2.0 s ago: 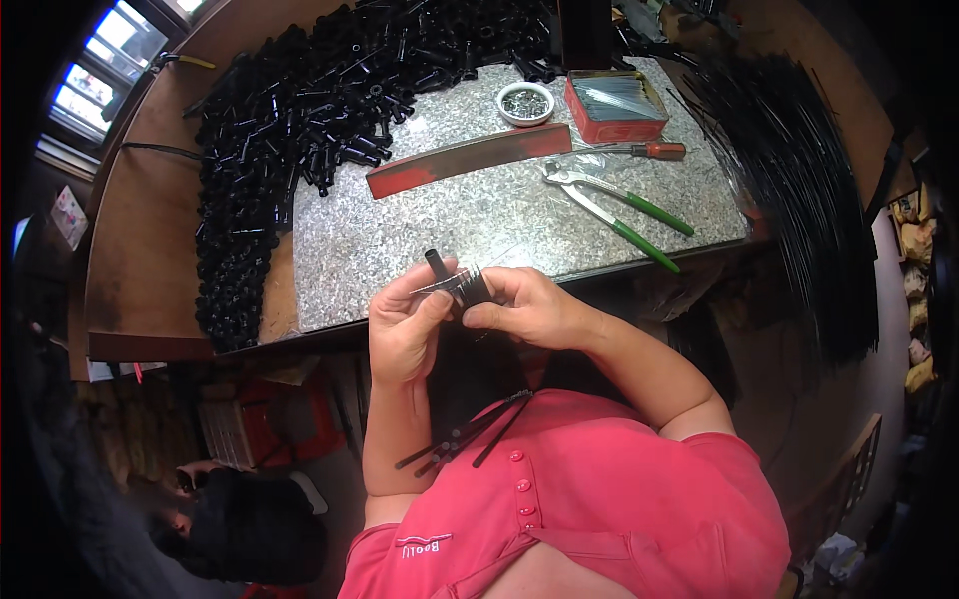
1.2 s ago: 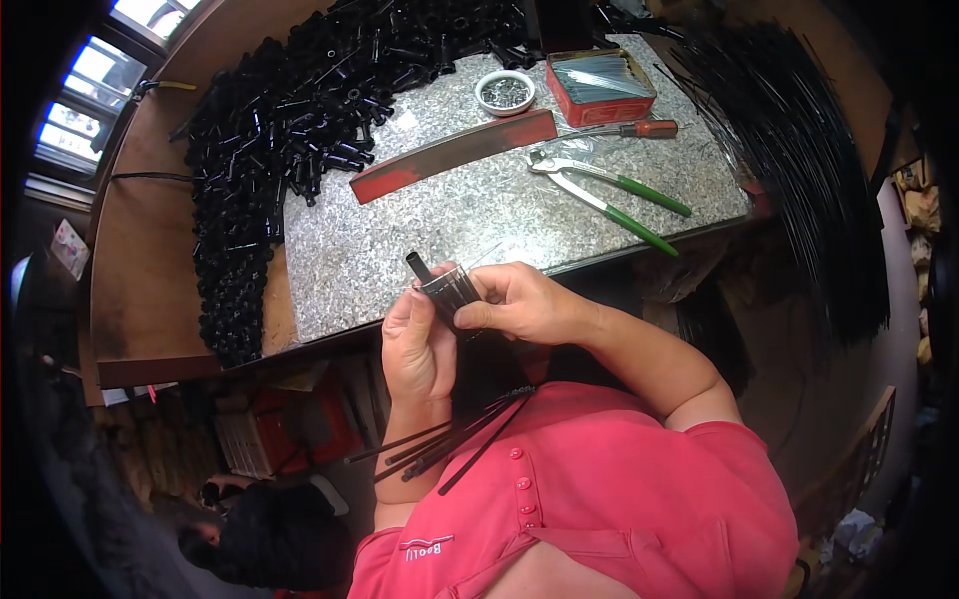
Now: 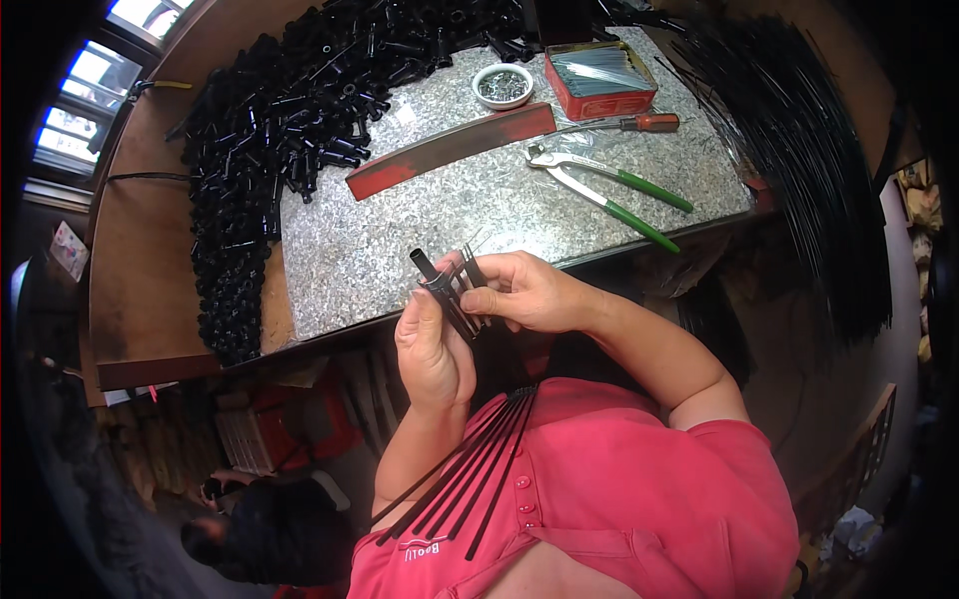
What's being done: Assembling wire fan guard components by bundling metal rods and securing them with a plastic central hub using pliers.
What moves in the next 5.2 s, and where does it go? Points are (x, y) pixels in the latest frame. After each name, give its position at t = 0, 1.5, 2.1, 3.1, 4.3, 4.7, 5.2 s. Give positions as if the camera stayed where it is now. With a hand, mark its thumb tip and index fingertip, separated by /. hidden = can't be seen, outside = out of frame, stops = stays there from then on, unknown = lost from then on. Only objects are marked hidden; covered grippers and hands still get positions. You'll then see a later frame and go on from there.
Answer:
bundle of black metal rods wired to a hub: (465, 311) (461, 296) (482, 282) (474, 284) (489, 293) (481, 291) (482, 322)
left hand: (412, 295)/(446, 262) (416, 282)/(449, 252) (441, 268)/(471, 245) (445, 266)/(483, 228) (462, 271)/(496, 240) (452, 273)/(481, 232) (438, 283)/(459, 269)
right hand: (462, 302)/(459, 306) (462, 298)/(474, 305) (500, 295)/(512, 297) (466, 53)/(454, 26) (445, 230)/(419, 178) (446, 228)/(431, 179) (455, 290)/(443, 240)

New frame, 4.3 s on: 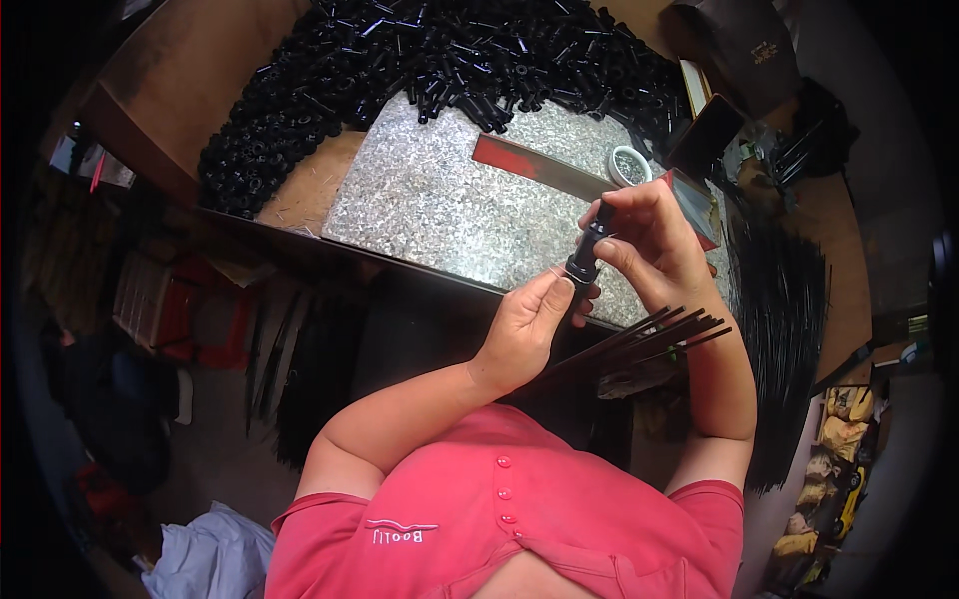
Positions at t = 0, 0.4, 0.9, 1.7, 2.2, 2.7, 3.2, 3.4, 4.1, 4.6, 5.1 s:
bundle of black metal rods wired to a hub: (569, 311) (566, 306) (551, 331) (535, 330) (521, 306) (512, 303) (503, 310) (500, 306) (479, 276) (417, 253) (413, 256)
black plastic hub sleeve: (593, 240) (588, 241) (546, 235) (546, 232) (521, 221) (512, 234) (507, 239) (502, 240) (490, 202) (445, 209) (439, 237)
left hand: (569, 282)/(594, 276) (564, 279)/(587, 263) (530, 278)/(551, 278) (524, 267)/(552, 263) (510, 270)/(541, 252) (498, 274)/(535, 257) (488, 267)/(523, 245) (493, 270)/(527, 245) (459, 258)/(469, 216) (460, 265)/(450, 232) (452, 295)/(454, 246)
right hand: (597, 246)/(607, 198) (593, 245)/(605, 204) (554, 293)/(570, 249) (552, 285)/(573, 261) (527, 287)/(530, 310) (535, 287)/(518, 312) (529, 309)/(521, 320) (524, 312)/(522, 319) (492, 288)/(509, 290) (461, 296)/(482, 299) (461, 309)/(476, 309)

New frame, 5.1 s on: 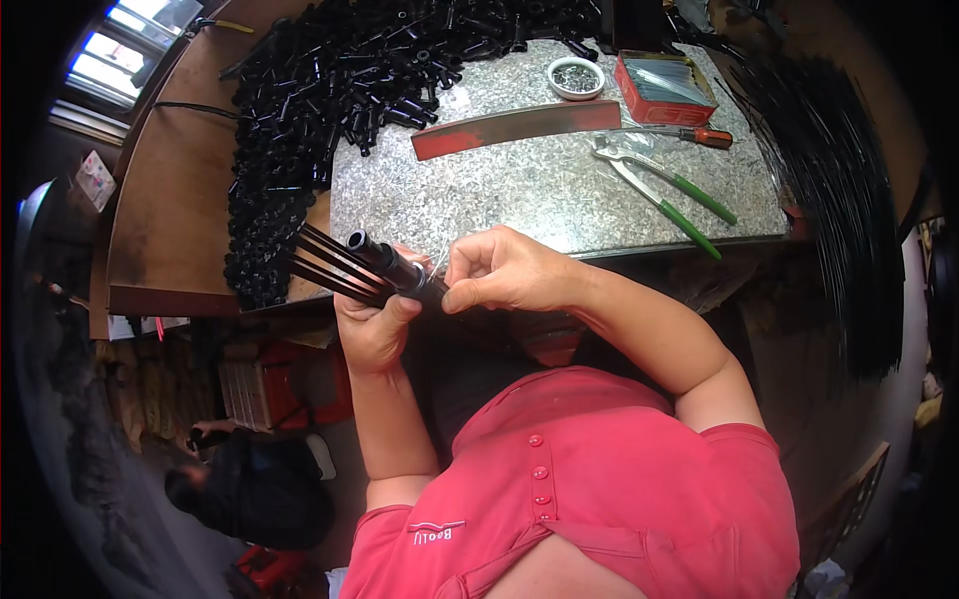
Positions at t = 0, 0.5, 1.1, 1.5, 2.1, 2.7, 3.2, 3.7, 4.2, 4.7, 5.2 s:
bundle of black metal rods wired to a hub: (375, 285) (372, 277) (358, 298) (391, 295) (351, 287) (401, 310) (415, 310) (437, 317) (435, 292) (441, 288) (432, 282)
black plastic hub sleeve: (382, 261) (346, 248) (341, 279) (391, 286) (341, 275) (397, 316) (416, 306) (442, 313) (440, 284) (449, 281) (438, 265)
green-handled pliers: (661, 186) (661, 186) (661, 186) (661, 186) (647, 179) (543, 244) (536, 286) (558, 339) (556, 331) (560, 324) (557, 319)
left hand: (412, 304)/(404, 258) (415, 257)/(362, 241) (409, 281)/(387, 273) (434, 286)/(422, 280) (405, 269)/(397, 275) (478, 329)/(430, 290) (490, 342)/(457, 275) (509, 355)/(493, 299) (487, 341)/(490, 285) (489, 342)/(494, 280) (478, 333)/(486, 278)
right hand: (444, 306)/(464, 298) (412, 281)/(437, 279) (415, 299)/(432, 294) (452, 310)/(467, 291) (667, 214)/(689, 201) (596, 219)/(611, 204) (603, 284)/(608, 267) (598, 398)/(584, 368) (592, 365)/(595, 378) (608, 368)/(593, 360) (602, 362)/(594, 357)

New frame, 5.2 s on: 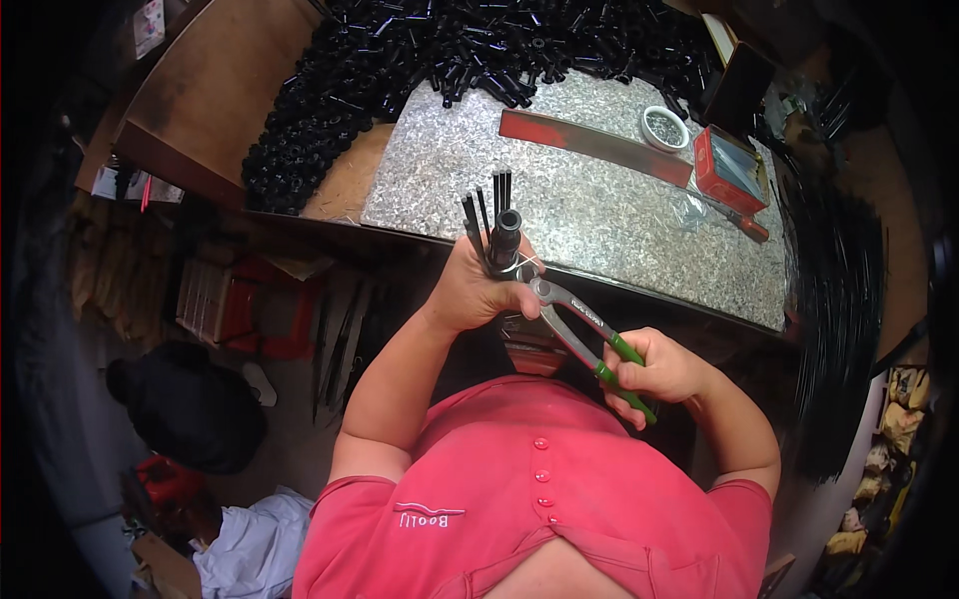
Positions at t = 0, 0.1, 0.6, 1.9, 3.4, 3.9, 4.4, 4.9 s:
bundle of black metal rods wired to a hub: (491, 252) (491, 252) (487, 255) (485, 264) (447, 239) (467, 272) (471, 267) (490, 255)
black plastic hub sleeve: (505, 238) (503, 237) (499, 245) (496, 258) (438, 239) (474, 278) (481, 272) (497, 259)
green-handled pliers: (581, 331) (581, 327) (586, 315) (604, 309) (620, 271) (701, 233) (635, 268) (618, 279)
left hand: (531, 317)/(536, 268) (535, 313)/(535, 265) (537, 334)/(540, 255) (547, 334)/(511, 262) (468, 282)/(483, 258) (535, 288)/(505, 283) (550, 320)/(504, 289) (562, 307)/(520, 278)
right hand: (611, 383)/(600, 377) (602, 379)/(595, 360) (616, 370)/(594, 338) (650, 317)/(668, 292) (624, 325)/(634, 302) (671, 290)/(680, 292) (686, 265)/(704, 265) (686, 274)/(696, 293)

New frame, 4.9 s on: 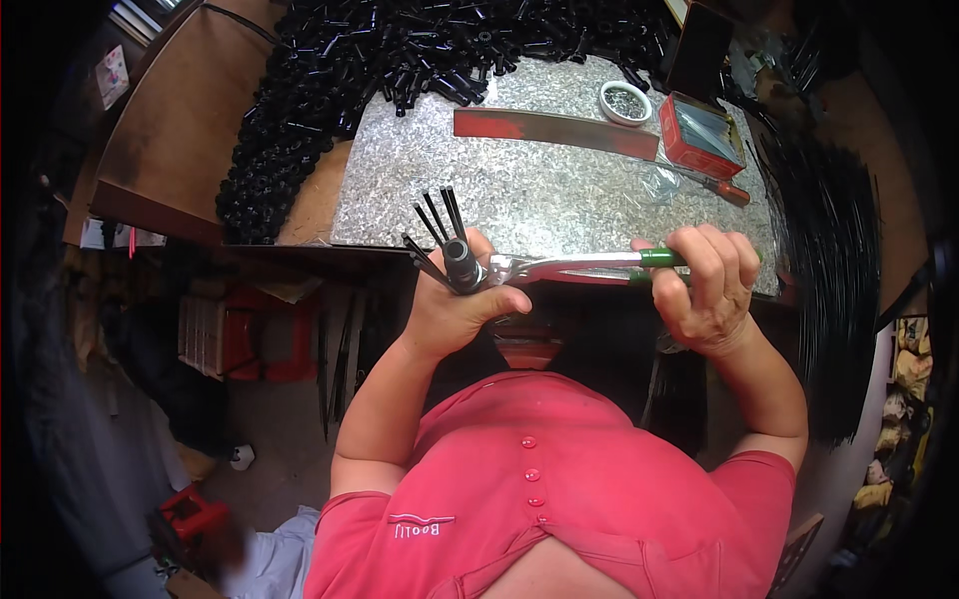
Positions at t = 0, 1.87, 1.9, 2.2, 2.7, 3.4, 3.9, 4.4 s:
bundle of black metal rods wired to a hub: (453, 259) (417, 285) (410, 280) (454, 294) (489, 288) (486, 276) (491, 303) (449, 303)
black plastic hub sleeve: (460, 262) (430, 290) (423, 285) (460, 293) (501, 287) (498, 272) (502, 306) (467, 312)
green-handled pliers: (581, 268) (559, 338) (559, 328) (573, 347) (578, 311) (581, 293) (629, 103) (562, 92)
left hand: (532, 302)/(486, 278) (469, 356)/(480, 283) (464, 350)/(473, 278) (500, 351)/(503, 292) (530, 348)/(528, 288) (545, 310)/(532, 272) (550, 335)/(545, 292) (522, 349)/(516, 295)
right hand: (658, 252)/(670, 272) (603, 372)/(606, 351) (603, 359)/(608, 335) (610, 387)/(615, 388) (623, 326)/(599, 288) (606, 294)/(618, 283) (673, 132)/(664, 117) (606, 110)/(602, 103)

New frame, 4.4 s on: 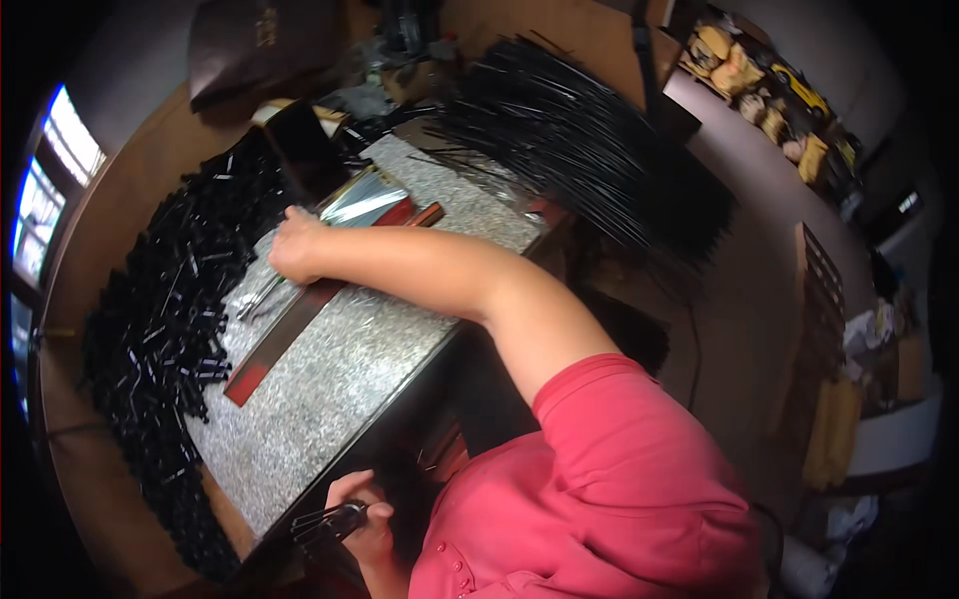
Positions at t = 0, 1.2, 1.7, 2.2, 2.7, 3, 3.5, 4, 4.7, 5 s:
bundle of black metal rods wired to a hub: (330, 526) hidden hidden hidden hidden (315, 559) (305, 575) (321, 557) (325, 543) (320, 547)
black plastic hub sleeve: (345, 520) hidden hidden hidden hidden (325, 554) (313, 571) (324, 552) (326, 534) (323, 541)
green-handled pliers: (265, 294) (312, 456) (321, 456) (321, 461) (306, 535) (307, 511) (372, 499) stops
left hand: (394, 508)/(363, 475) (308, 450)/(302, 448) (322, 450)/(314, 450) (313, 456)/(299, 445) (320, 509)/(294, 478) (352, 558)/(300, 499) (351, 581)/(322, 518) (367, 564)/(345, 505) (373, 538)/(336, 492) (375, 536)/(338, 502)
right hand: (300, 270)/(296, 266) (330, 478)/(320, 455) (335, 481)/(321, 462) (333, 484)/(321, 466) (339, 522)/(324, 509) (341, 546)/(325, 525) (411, 466)/(341, 485) (398, 443)/(341, 479) (413, 451)/(347, 468) (414, 449)/(350, 478)

